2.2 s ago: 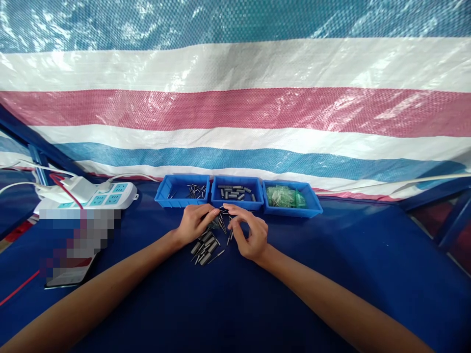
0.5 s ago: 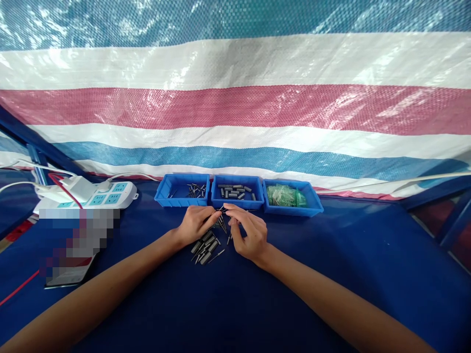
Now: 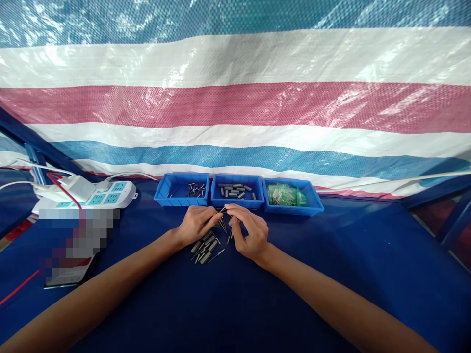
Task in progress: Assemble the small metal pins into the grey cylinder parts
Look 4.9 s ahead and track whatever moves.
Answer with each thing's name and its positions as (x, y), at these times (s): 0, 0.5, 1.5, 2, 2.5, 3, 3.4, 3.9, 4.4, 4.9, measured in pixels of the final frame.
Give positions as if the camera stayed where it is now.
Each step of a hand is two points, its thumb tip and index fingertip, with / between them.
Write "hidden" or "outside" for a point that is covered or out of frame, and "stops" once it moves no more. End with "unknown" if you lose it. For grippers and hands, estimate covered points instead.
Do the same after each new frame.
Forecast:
left hand: (220, 215)/(213, 223) (222, 218)/(213, 225) (222, 218)/(214, 225) (222, 218)/(213, 225) (221, 216)/(212, 226) (221, 217)/(214, 224) (221, 216)/(216, 221) (221, 215)/(216, 220) (222, 217)/(216, 223) (218, 213)/(217, 210)
right hand: (235, 220)/(226, 213) (237, 220)/(229, 213) (238, 218)/(232, 209) (237, 218)/(232, 210) (238, 219)/(231, 209) (237, 219)/(231, 212) (237, 219)/(232, 210) (236, 220)/(232, 210) (232, 214)/(228, 212) (229, 212)/(227, 216)

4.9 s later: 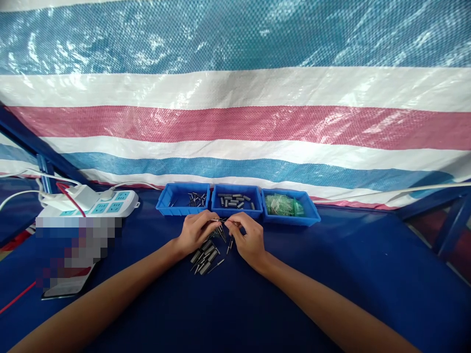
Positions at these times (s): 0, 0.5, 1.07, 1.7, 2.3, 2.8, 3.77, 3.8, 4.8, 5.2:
small metal pin with dark body: (220, 221) (215, 221) (204, 212) hidden hidden hidden hidden hidden hidden hidden
pile of grey cylinders and pins: (207, 255) (207, 255) (207, 255) (207, 255) (207, 255) (207, 250) (220, 237) (222, 236) (225, 236) (227, 235)
left hand: (218, 222)/(217, 220) (218, 222)/(216, 222) (207, 212)/(212, 211) (195, 182)/(200, 182) (208, 199)/(204, 200) (194, 268)/(189, 250) (213, 250)/(208, 232) (212, 250)/(208, 229) (207, 245)/(212, 225) (210, 241)/(214, 225)
right hand: (229, 221)/(227, 226) (223, 232)/(222, 236) (221, 233)/(228, 246) (222, 232)/(229, 245) (224, 230)/(230, 243) (218, 244)/(223, 246) (235, 239)/(232, 229) (236, 239)/(234, 227) (245, 250)/(246, 251) (247, 241)/(249, 230)

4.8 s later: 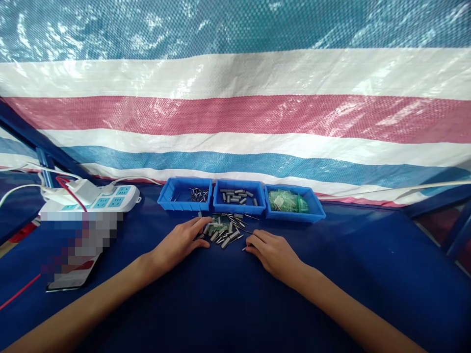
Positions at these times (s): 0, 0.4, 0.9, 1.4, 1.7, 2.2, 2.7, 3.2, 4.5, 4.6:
left hand: (209, 240)/(214, 221) (212, 237)/(217, 220) (222, 229)/(225, 219) (221, 214)/(226, 210) (226, 222)/(229, 218) (217, 213)/(219, 215) (216, 210)/(218, 212) (221, 213)/(224, 213) stops
right hand: (248, 246)/(248, 247) (249, 237)/(252, 226) (251, 221)/(246, 225) (247, 215)/(243, 216) (236, 218)/(233, 218) (263, 229)/(262, 223) (262, 228)/(258, 228) (239, 207)/(233, 205) (238, 215)/(234, 219) (239, 214)/(234, 217)

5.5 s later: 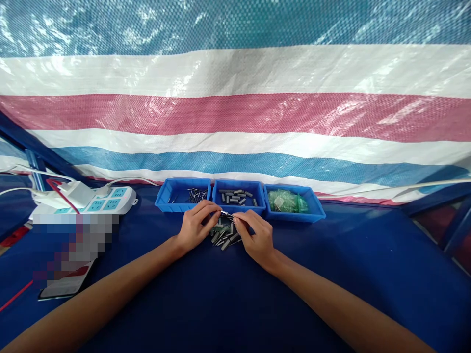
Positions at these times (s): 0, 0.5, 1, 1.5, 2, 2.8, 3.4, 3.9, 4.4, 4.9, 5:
right hand: (238, 219)/(231, 216) (237, 220)/(232, 220) (237, 221)/(233, 230) (231, 221)/(230, 229) (234, 220)/(230, 213) (231, 228)/(222, 213) (233, 223)/(226, 215) (233, 222)/(228, 223) (228, 229)/(229, 237) (234, 222)/(235, 234) (233, 223)/(234, 234)

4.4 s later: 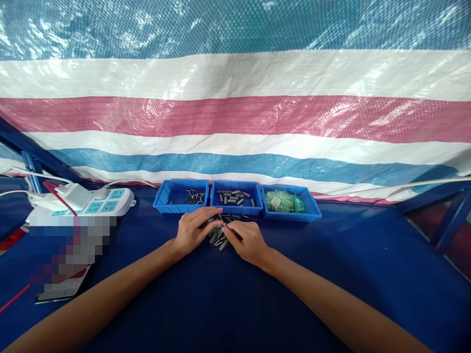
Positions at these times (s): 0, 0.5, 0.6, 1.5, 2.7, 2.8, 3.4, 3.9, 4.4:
small metal pin with dark body: (221, 219) (226, 212) (225, 214) (229, 211) (224, 217) (224, 217) (222, 219) (220, 217) (224, 215)
left hand: (221, 222)/(223, 211) (217, 221)/(220, 203) (217, 222)/(220, 204) (213, 219)/(213, 208) (217, 219)/(220, 215) (218, 219)/(219, 216) (217, 222)/(218, 220) (212, 220)/(212, 217) (214, 219)/(224, 211)
right hand: (225, 229)/(227, 238) (231, 222)/(233, 234) (230, 223)/(232, 235) (234, 221)/(236, 234) (232, 223)/(229, 227) (234, 221)/(229, 222) (228, 222)/(224, 225) (231, 221)/(227, 225) (233, 221)/(226, 214)

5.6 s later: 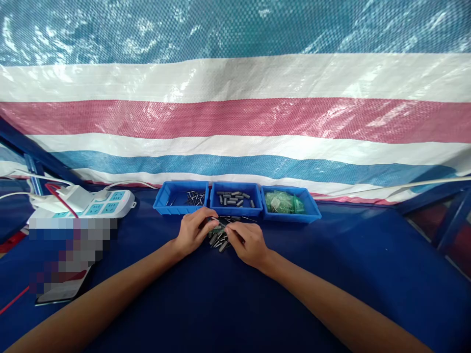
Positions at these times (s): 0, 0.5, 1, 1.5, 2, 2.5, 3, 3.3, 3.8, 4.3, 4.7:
small metal pin with dark body: (218, 220) (202, 201) hidden hidden hidden hidden hidden hidden hidden hidden hidden
small green plastic bag: (218, 230) (218, 230) (215, 228) (221, 222) (220, 216) stops
left hand: (217, 220)/(216, 219) (196, 201)/(203, 199) (206, 216)/(213, 212) (220, 226)/(223, 221) (218, 223)/(219, 215) (218, 223)/(217, 227) (222, 228)/(217, 226) (220, 224)/(216, 224) (218, 223)/(217, 226) (216, 221)/(213, 228) (216, 220)/(215, 223)
right hand: (228, 231)/(225, 235) (227, 227)/(223, 232) (222, 233)/(218, 228) (232, 221)/(229, 222) (229, 221)/(228, 227) (228, 222)/(234, 229) (232, 220)/(241, 231) (230, 222)/(237, 229) (230, 220)/(237, 231) (229, 221)/(235, 232) (227, 223)/(232, 233)

